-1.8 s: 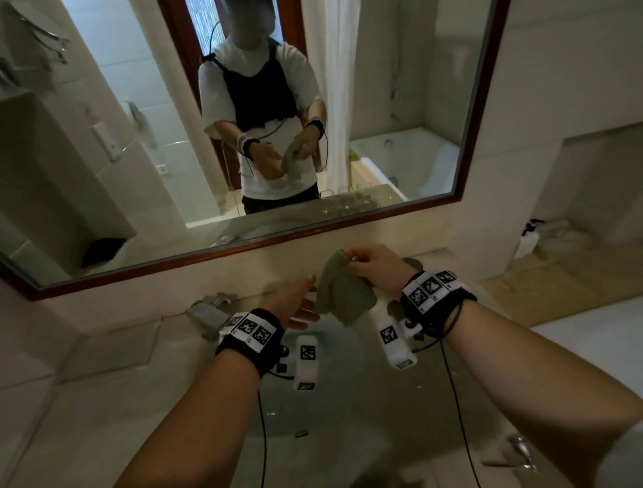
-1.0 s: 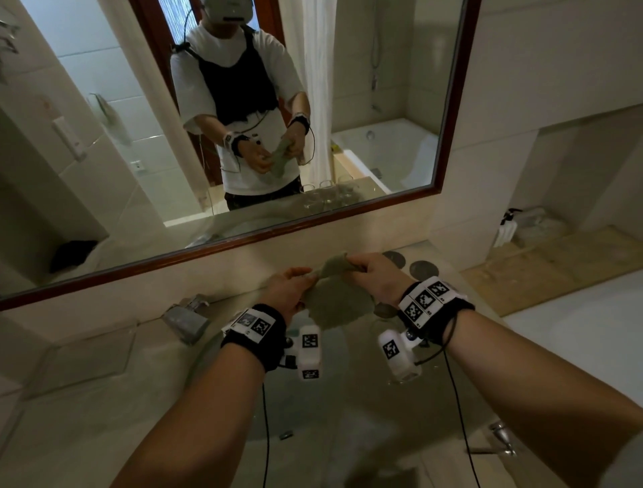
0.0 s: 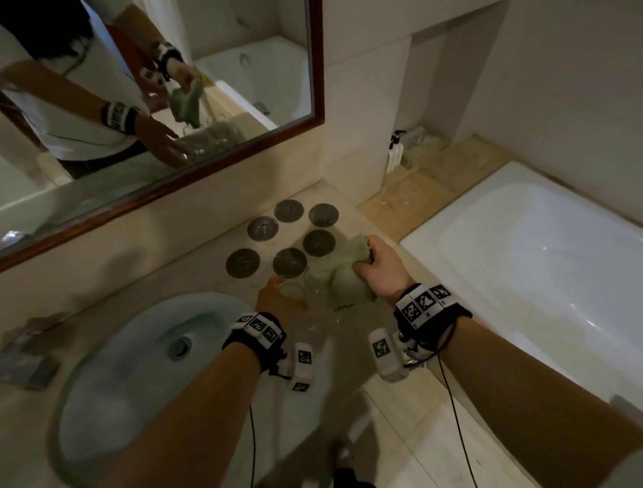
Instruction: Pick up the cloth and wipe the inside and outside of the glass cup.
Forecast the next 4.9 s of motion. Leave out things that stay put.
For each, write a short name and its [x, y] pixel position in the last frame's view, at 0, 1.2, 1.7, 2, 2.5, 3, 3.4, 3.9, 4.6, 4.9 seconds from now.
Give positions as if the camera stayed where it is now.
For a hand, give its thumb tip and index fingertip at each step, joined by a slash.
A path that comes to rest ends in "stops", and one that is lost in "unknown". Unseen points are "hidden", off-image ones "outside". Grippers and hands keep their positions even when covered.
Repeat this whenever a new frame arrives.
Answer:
green cloth: [347, 274] [184, 307] [126, 341] [140, 334] [125, 323] [28, 331] [27, 335] [65, 336] [59, 327] [99, 306]
clear glass cup: [292, 292] [161, 335] [86, 359] [102, 363] [69, 362] [8, 359] outside [42, 360] [56, 344] [78, 314]
left hand: [314, 299]/[298, 297] [157, 318]/[146, 309] [107, 356]/[86, 338] [110, 384]/[101, 347] [79, 351]/[56, 334] outside/[1, 335] outside/[4, 337] [15, 333]/[15, 353] [23, 306]/[39, 314] [26, 287]/[35, 294]
right hand: [355, 266]/[352, 252] [190, 296]/[179, 284] [130, 321]/[125, 306] [150, 316]/[147, 304] [122, 310]/[133, 280] [26, 301]/[12, 307] outside/[1, 319] [37, 303]/[42, 335] [42, 295]/[36, 318] [83, 261]/[65, 294]

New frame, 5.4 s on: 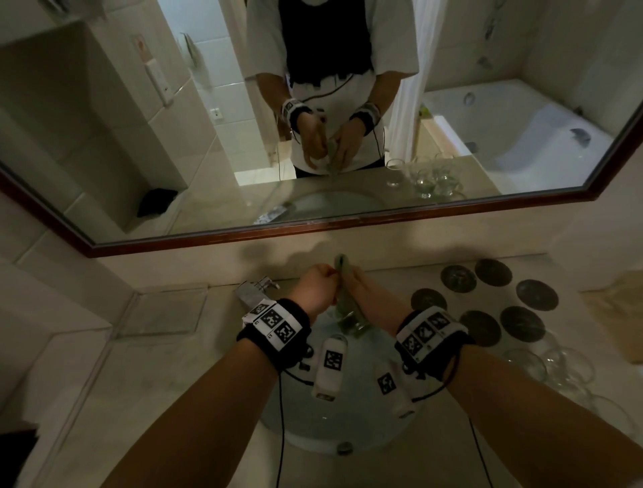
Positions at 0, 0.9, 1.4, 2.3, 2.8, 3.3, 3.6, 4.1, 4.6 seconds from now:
green cloth: [348, 295] [361, 286] [354, 286] [342, 284] [353, 292] [348, 290] [338, 297] [340, 299] [349, 291]
clear glass cup: [349, 311] [351, 289] [347, 291] [345, 311] [344, 298] [340, 292] [334, 306] [341, 315] [343, 290]
left hand: [335, 280]/[343, 285] [330, 254]/[338, 261] [322, 270]/[332, 273] [333, 289]/[341, 284] [329, 267]/[338, 274] [312, 275]/[321, 280] [321, 276]/[327, 282] [329, 281]/[338, 287] [316, 265]/[323, 272]
right hand: [338, 262]/[329, 279] [360, 246]/[325, 266] [352, 253]/[325, 273] [328, 282]/[332, 272] [355, 257]/[323, 274] [346, 249]/[314, 275] [327, 269]/[319, 287] [333, 276]/[325, 288] [353, 255]/[324, 270]

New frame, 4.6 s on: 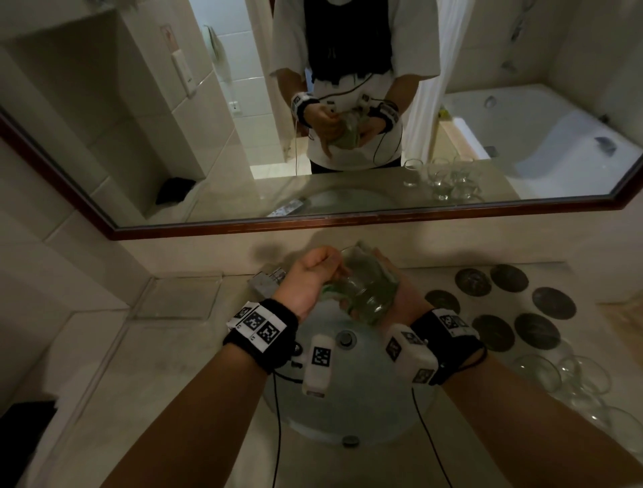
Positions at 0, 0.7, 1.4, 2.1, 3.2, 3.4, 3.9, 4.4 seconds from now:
green cloth: [368, 286] [347, 283] [341, 290] [341, 292] [357, 284] [336, 282] [312, 291] [316, 283]
clear glass cup: [362, 284] [335, 287] [326, 288] [324, 274] [306, 290] [301, 291] [301, 288] [302, 282]
left hand: [336, 258]/[343, 265] [327, 270]/[316, 280] [322, 272]/[314, 284] [328, 288]/[310, 249] [302, 314]/[293, 269] [302, 320]/[297, 276] [304, 319]/[307, 276] [301, 308]/[294, 267]
right hand: [374, 250]/[344, 263] [350, 257]/[319, 268] [347, 260]/[316, 281] [340, 254]/[310, 274] [359, 294]/[355, 279] [346, 296]/[337, 273] [281, 291]/[305, 264] [309, 274]/[314, 255]

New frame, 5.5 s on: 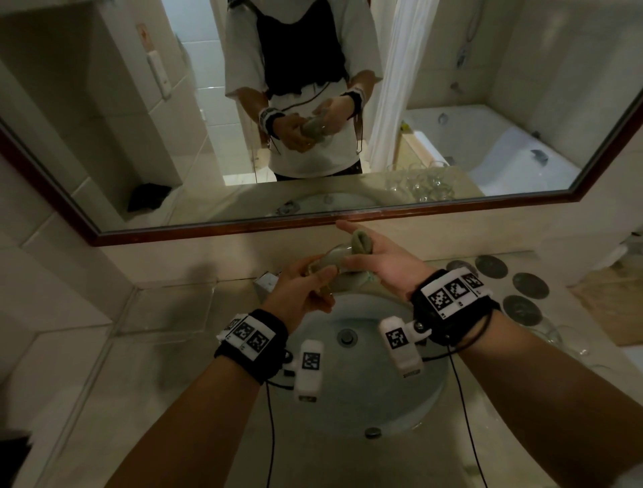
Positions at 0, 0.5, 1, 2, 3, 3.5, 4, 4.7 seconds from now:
green cloth: [347, 259] [341, 269] [361, 285] [358, 281] [396, 278] [386, 290] [385, 288] [351, 286]
clear glass cup: [335, 268] [331, 277] [348, 287] [356, 280] [402, 267] [392, 286] [392, 280] [354, 285]
left hand: [334, 268]/[335, 264] [328, 259]/[341, 286] [341, 288]/[334, 257] [337, 268]/[345, 278] [388, 286]/[382, 260] [357, 273]/[364, 284] [373, 300]/[367, 269] [328, 274]/[336, 298]
right hand: [336, 264]/[337, 225] [333, 298]/[328, 238] [349, 284]/[353, 256] [351, 297]/[351, 251] [394, 264]/[378, 270] [378, 283]/[368, 269] [381, 269]/[369, 270] [351, 314]/[334, 262]

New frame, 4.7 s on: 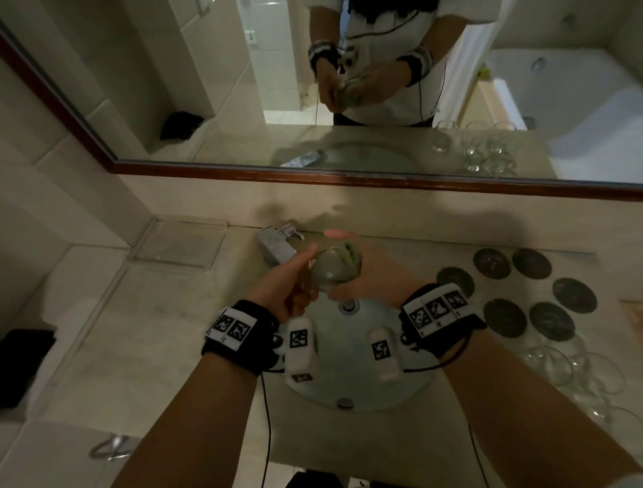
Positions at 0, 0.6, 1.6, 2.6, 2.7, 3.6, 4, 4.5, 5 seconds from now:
green cloth: [337, 265] [317, 259] [282, 284] [299, 295] [301, 296] [425, 306] [561, 332] [594, 346] [587, 370]
clear glass cup: [329, 269] [309, 265] [217, 302] [237, 316] [236, 314] [233, 308] stops
left hand: [315, 246]/[320, 273] [308, 281]/[306, 252] [226, 314]/[204, 288] [246, 329]/[225, 302] [246, 322]/[219, 295] [430, 276]/[420, 271] [546, 302]/[530, 299] [571, 327]/[554, 326] [535, 405]/[514, 372]
right hand: [328, 295]/[325, 233] [300, 271]/[304, 251] [278, 271]/[282, 267] [305, 290]/[299, 279] [307, 291]/[300, 278] [453, 296]/[436, 303] [608, 320]/[569, 308] [610, 342]/[589, 331] [604, 364]/[588, 352]

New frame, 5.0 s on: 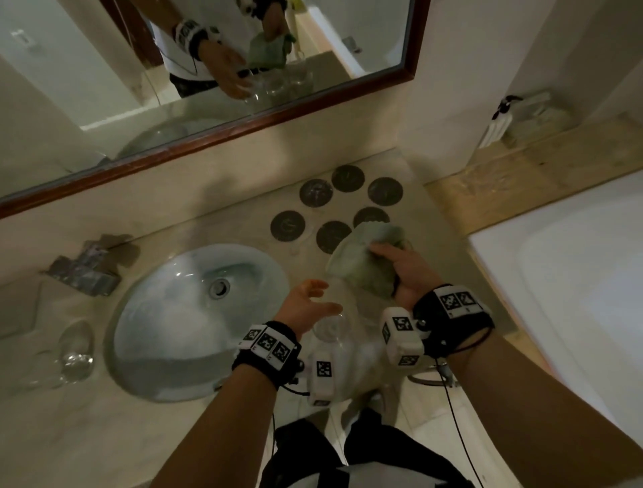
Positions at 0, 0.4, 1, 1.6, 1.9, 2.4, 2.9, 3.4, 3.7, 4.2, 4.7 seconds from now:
green cloth: [364, 258] [362, 269] [329, 252] [147, 263] [108, 261] [153, 262] [180, 257] [109, 247] [97, 250] [111, 245] [125, 246]
clear glass cup: [331, 327] [334, 318] [287, 300] [123, 279] [91, 267] [105, 271] [129, 297] [119, 257] [115, 252] [105, 251] [119, 235]
left hand: [342, 305]/[329, 285] [348, 345]/[338, 305] [297, 303]/[276, 276] [83, 269]/[83, 267] [87, 277]/[64, 258] [102, 280]/[90, 258] [126, 284]/[122, 283] [91, 230]/[111, 240] [76, 227]/[101, 232] [70, 221]/[73, 231] [41, 208]/[65, 222]
right hand: [369, 247]/[364, 241] [365, 256]/[360, 254] [330, 238]/[322, 236] [131, 264]/[127, 257] [100, 267]/[88, 264] [143, 254]/[160, 250] [156, 249]/[192, 242] [84, 239]/[96, 232] [104, 204]/[86, 224] [80, 231]/[99, 199] [93, 197]/[111, 221]

